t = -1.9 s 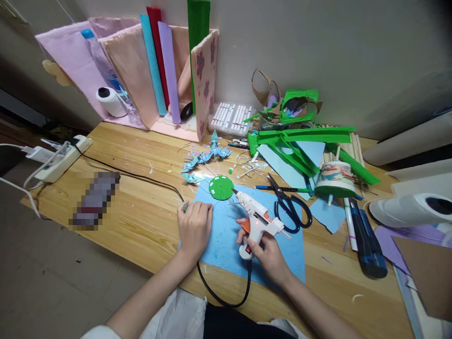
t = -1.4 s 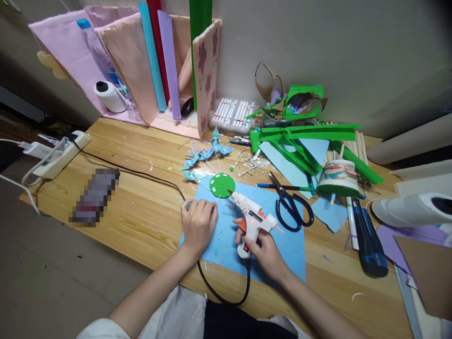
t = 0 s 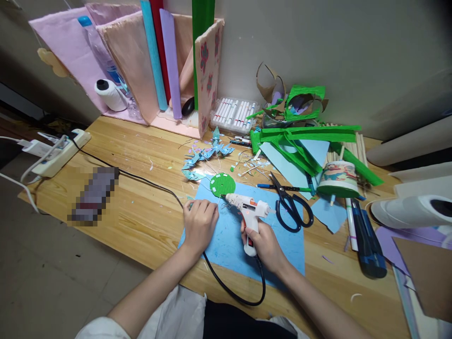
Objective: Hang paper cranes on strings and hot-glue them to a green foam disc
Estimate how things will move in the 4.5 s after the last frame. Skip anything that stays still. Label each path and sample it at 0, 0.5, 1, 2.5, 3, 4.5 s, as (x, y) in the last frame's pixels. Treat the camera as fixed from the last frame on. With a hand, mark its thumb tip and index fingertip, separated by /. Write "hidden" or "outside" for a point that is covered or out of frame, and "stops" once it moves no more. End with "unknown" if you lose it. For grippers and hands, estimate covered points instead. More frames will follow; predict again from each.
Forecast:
white hot glue gun: (249, 211) (249, 212) (261, 211) (140, 156) (145, 154) (145, 154)
left hand: (216, 207)/(217, 210) (216, 207)/(216, 210) (220, 202)/(218, 197) (139, 182)/(133, 171) (200, 204)/(204, 195) (229, 196)/(227, 208)
right hand: (244, 227)/(242, 234) (243, 227)/(243, 236) (254, 225)/(245, 227) (141, 176)/(145, 168) (261, 167)/(256, 168) (247, 161)/(247, 163)

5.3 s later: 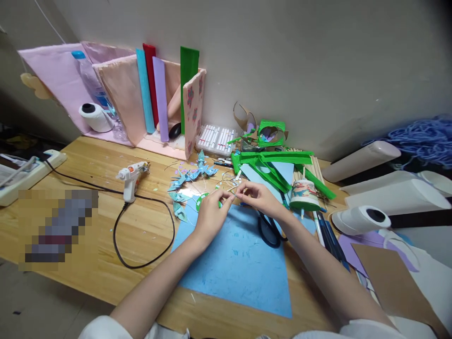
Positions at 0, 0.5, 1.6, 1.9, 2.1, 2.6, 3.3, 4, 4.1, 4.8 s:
thin white paper strip: (232, 192) (234, 189) (219, 226) hidden hidden hidden hidden hidden hidden hidden
left hand: (234, 197)/(235, 199) (229, 196)/(229, 201) (220, 231)/(221, 233) (208, 232)/(211, 234) (208, 238)/(211, 238) (208, 234)/(211, 238) stops
right hand: (236, 196)/(237, 198) (253, 180)/(248, 179) (221, 226)/(221, 227) (217, 218)/(216, 219) (210, 212)/(210, 212) (207, 214)/(209, 215) (211, 214)/(209, 215) (213, 216)/(210, 218) stops

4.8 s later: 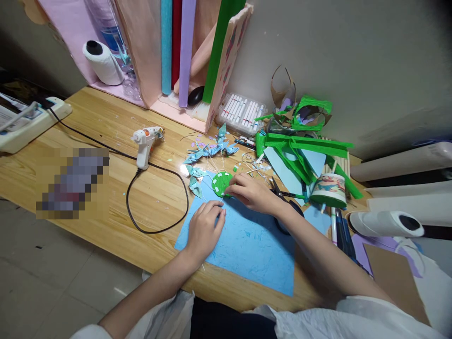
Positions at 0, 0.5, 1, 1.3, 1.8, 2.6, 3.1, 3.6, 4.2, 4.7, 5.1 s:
green foam disc: (222, 184) (222, 184) (217, 183) (215, 196) (207, 212) (207, 212) (207, 212) (207, 212) (216, 180) (219, 181) (218, 186)
blue paper crane: (229, 149) (229, 149) (229, 149) (229, 149) (213, 147) (226, 135) (223, 144) (235, 151) (237, 154) (237, 151) (251, 142)
left hand: (223, 211)/(225, 217) (208, 208)/(194, 188) (186, 173)/(190, 150) (160, 178)/(161, 166) (132, 176)/(131, 168) (131, 175)/(125, 166) (133, 175)/(126, 165) (133, 176)/(120, 166) (228, 179)/(209, 161) (223, 189)/(216, 166) (227, 192)/(223, 170)
right hand: (232, 193)/(225, 193) (231, 203)/(228, 173) (215, 192)/(228, 172) (228, 179)/(223, 170) (219, 143)/(215, 143) (240, 125)/(239, 124) (231, 148)/(231, 143) (245, 146)/(240, 142) (258, 149)/(252, 147) (244, 153)/(239, 152) (266, 142)/(258, 143)

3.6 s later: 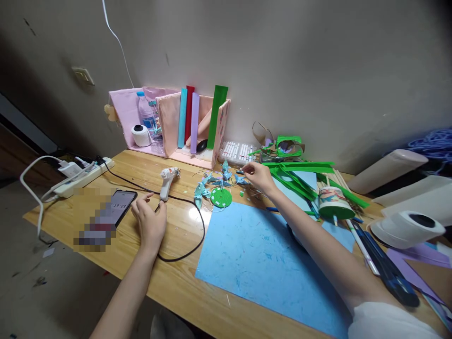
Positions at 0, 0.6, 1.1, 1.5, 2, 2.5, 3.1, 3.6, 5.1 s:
white hot glue gun: (168, 178) (168, 178) (168, 178) (168, 178) (168, 178) (168, 178) (168, 178) (165, 181) (273, 218)
green foam disc: (221, 198) (227, 197) (230, 201) (230, 207) (226, 207) stops
blue paper crane: (239, 179) (241, 179) (241, 179) (250, 168) (261, 167) (252, 241) hidden hidden (246, 246)
left hand: (160, 203)/(152, 194) (238, 200)/(219, 188) (235, 211)/(226, 191) (239, 212)/(232, 193) (255, 179)/(253, 175) (245, 221)/(244, 221) (161, 202)/(158, 198) (157, 204)/(161, 205) (228, 223)/(224, 224)
right hand: (246, 173)/(242, 171) (257, 172)/(251, 172) (247, 179)/(243, 179) (260, 165)/(255, 167) (275, 164)/(268, 167) (254, 228)/(255, 233) (179, 201)/(175, 205) (153, 190)/(155, 190) (272, 223)/(260, 226)

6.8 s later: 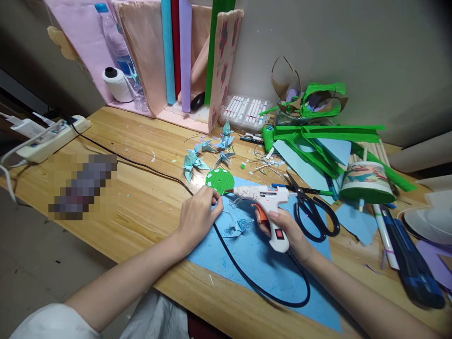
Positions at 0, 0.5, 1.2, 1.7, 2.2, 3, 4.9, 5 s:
white hot glue gun: (268, 203) (267, 202) (268, 202) (268, 202) (292, 197) (138, 148) (142, 147) (142, 147)
left hand: (218, 199)/(218, 201) (219, 199)/(218, 201) (217, 197)/(216, 199) (216, 197)/(215, 198) (212, 191)/(211, 196) (143, 172)/(143, 166) unknown
right hand: (267, 210)/(261, 224) (265, 209)/(259, 222) (265, 209)/(260, 224) (266, 209)/(261, 223) (288, 201)/(272, 218) (128, 162)/(140, 162) (287, 159)/(282, 162) (287, 159)/(282, 162)

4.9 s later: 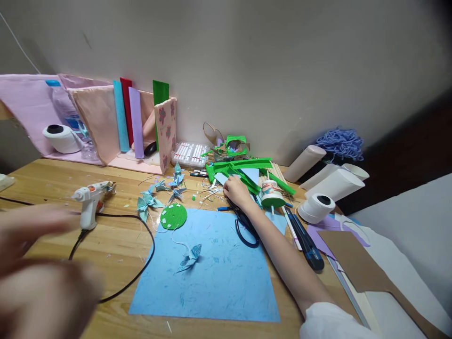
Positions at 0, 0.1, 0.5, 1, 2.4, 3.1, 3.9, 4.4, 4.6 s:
thin white paper strip: hidden hidden (207, 196) (207, 200) (199, 196) (183, 213) hidden hidden hidden
right hand: (225, 188)/(224, 191) (225, 188)/(224, 191) (224, 187)/(223, 190) (225, 187)/(223, 190) (227, 181)/(228, 183) (183, 215)/(186, 215) (181, 220)/(178, 224) (179, 225)/(174, 229) (179, 226)/(177, 228)

